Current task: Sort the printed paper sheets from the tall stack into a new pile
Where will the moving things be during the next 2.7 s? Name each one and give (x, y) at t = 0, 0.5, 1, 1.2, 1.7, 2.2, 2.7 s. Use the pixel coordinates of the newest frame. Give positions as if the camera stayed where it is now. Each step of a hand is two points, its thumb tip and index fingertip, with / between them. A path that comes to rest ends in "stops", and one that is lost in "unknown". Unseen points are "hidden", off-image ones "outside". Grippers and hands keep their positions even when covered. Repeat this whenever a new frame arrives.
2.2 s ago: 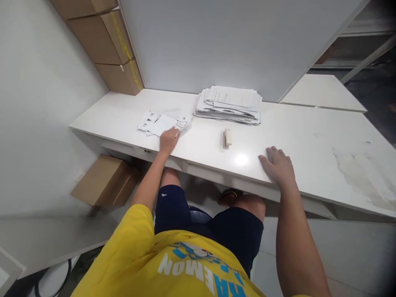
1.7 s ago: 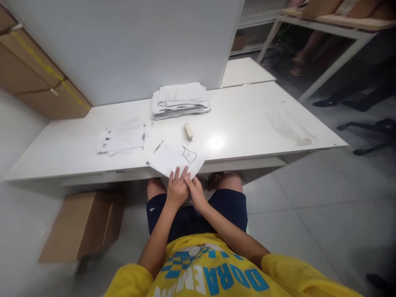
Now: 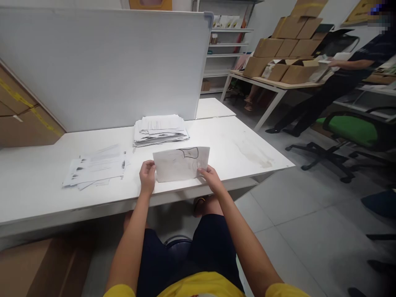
paper sheets with black outline drawing: (181, 163) (180, 178) (186, 172) (186, 169) (190, 167) (191, 166) (196, 124)
left hand: (152, 165)/(152, 163) (147, 165)/(149, 162) (162, 166)/(163, 162) (170, 170)/(170, 159) (174, 173)/(177, 163) (173, 176)/(178, 164) (175, 172)/(170, 159)
right hand: (198, 168)/(196, 166) (200, 174)/(199, 172) (206, 172)/(207, 169) (206, 171)/(205, 167) (206, 170)/(209, 158) (209, 170)/(213, 158) (213, 143)/(219, 133)

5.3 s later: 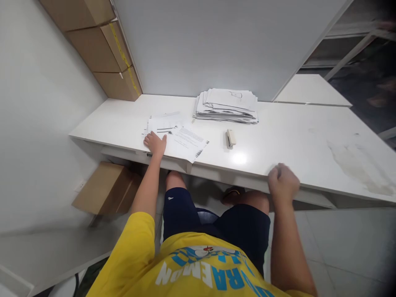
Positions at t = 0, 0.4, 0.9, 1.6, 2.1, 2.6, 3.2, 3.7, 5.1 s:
printed sheets with black edge smudges: (184, 143) (182, 142) (175, 129) (183, 132) (179, 128) (186, 128) (186, 131) (186, 127) (237, 158)
left hand: (164, 136)/(152, 133) (160, 137)/(154, 129) (153, 135)/(152, 128) (164, 135)/(162, 134) (166, 147)/(162, 144) (174, 140)/(164, 135) (175, 143)/(162, 134) (169, 136)/(165, 131) (195, 192)/(197, 189)
right hand: (271, 172)/(270, 166) (198, 184)/(191, 175) (190, 151)/(185, 142) (192, 141)/(196, 131) (203, 132)/(203, 130) (206, 137)/(206, 130) (205, 139)/(207, 132) (207, 135)/(209, 131) (263, 164)/(258, 155)

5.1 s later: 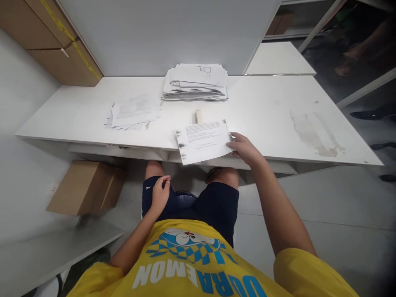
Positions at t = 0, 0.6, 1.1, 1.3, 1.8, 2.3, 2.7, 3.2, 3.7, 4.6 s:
printed sheets with black edge smudges: (204, 141) (211, 131) (209, 130) (209, 130) (209, 130) (209, 130) (210, 133) (313, 40) (194, 78) (198, 76)
sheets with dense printed text: (135, 110) (135, 110) (135, 110) (135, 110) (135, 110) (135, 110) (135, 110) (135, 110) (135, 110) (148, 114)
left hand: (166, 181)/(169, 177) (161, 175)/(153, 167) (160, 168)/(152, 160) (160, 168)/(153, 160) (161, 168)/(154, 160) (160, 168)/(153, 160) (161, 169)/(154, 160) (159, 168)/(153, 161) (160, 170)/(154, 161) (127, 128)/(124, 121)
right hand: (226, 144)/(223, 136) (232, 134)/(232, 127) (201, 129)/(199, 127) (199, 128)/(199, 127) (188, 134)/(201, 120) (189, 132)/(200, 122) (208, 154)/(205, 140) (243, 99)/(254, 82) (196, 94)/(192, 87) (163, 127)/(163, 129)

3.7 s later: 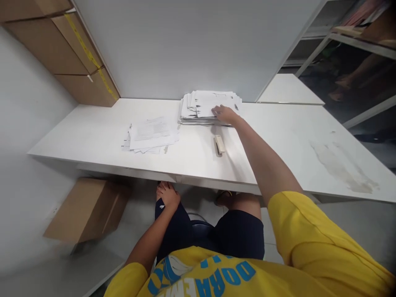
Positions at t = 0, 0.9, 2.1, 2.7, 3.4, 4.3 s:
sheets with dense printed text: (152, 132) (169, 137) (194, 167) (195, 158) (222, 160) (237, 156)
left hand: (175, 193)/(168, 182) (147, 150)/(143, 143) (177, 154)/(176, 146) (164, 136)/(161, 144) (206, 151)/(202, 144) (207, 146)/(207, 149)
right hand: (215, 118)/(210, 111) (184, 151)/(183, 151) (216, 183)/(207, 173) (230, 183)/(220, 168) (239, 177)/(232, 163) (259, 163)/(259, 158)

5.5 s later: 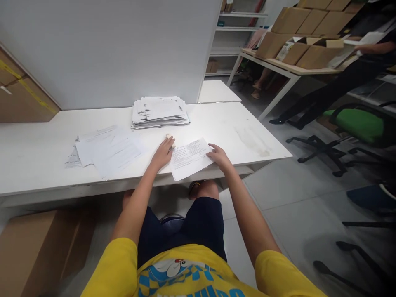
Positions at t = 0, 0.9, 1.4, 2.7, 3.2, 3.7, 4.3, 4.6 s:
sheets with dense printed text: (191, 158) (190, 148) (216, 116) (164, 109) stops
sheets with sparse printed lines: hidden hidden (114, 153) (122, 169) (126, 174) (128, 179) (192, 172) (197, 170)
left hand: (171, 149)/(175, 139) (173, 156)/(177, 146) (173, 156)/(176, 147) (176, 158)/(182, 150) (177, 158)/(181, 148) (177, 158)/(181, 148) (162, 195)/(151, 179) (189, 180)/(190, 181)
right hand: (207, 153)/(207, 144) (206, 149)/(206, 141) (230, 130)/(232, 123) (119, 162)/(127, 160) (123, 162)/(128, 158) (118, 160)/(126, 162) (208, 161)/(218, 156) (206, 154)/(216, 155)

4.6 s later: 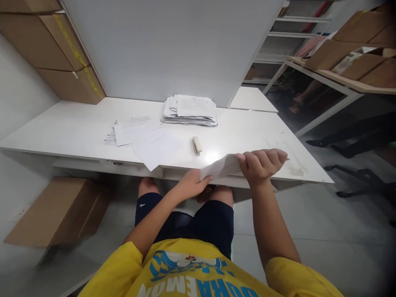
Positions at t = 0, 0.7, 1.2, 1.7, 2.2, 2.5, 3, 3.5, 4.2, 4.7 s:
sheets with sparse printed lines: (223, 167) (223, 157) (215, 151) (218, 153) (212, 177) (216, 165) (215, 164) (217, 156) (216, 158) (220, 177)
left hand: (212, 176)/(211, 178) (203, 156)/(208, 151) (191, 157)/(192, 148) (196, 163)/(197, 156) (188, 169)/(193, 163) (192, 156)/(192, 150) (190, 155)/(190, 151) (202, 155)/(203, 144) stops
right hand: (234, 154)/(243, 158) (238, 159)/(239, 156) (235, 158)/(235, 158) (234, 164)/(231, 163) (237, 182)/(235, 171) (240, 172)/(238, 163) (239, 168)/(233, 159) (238, 164)/(235, 155) (239, 166)/(236, 157) (243, 179)/(241, 171)

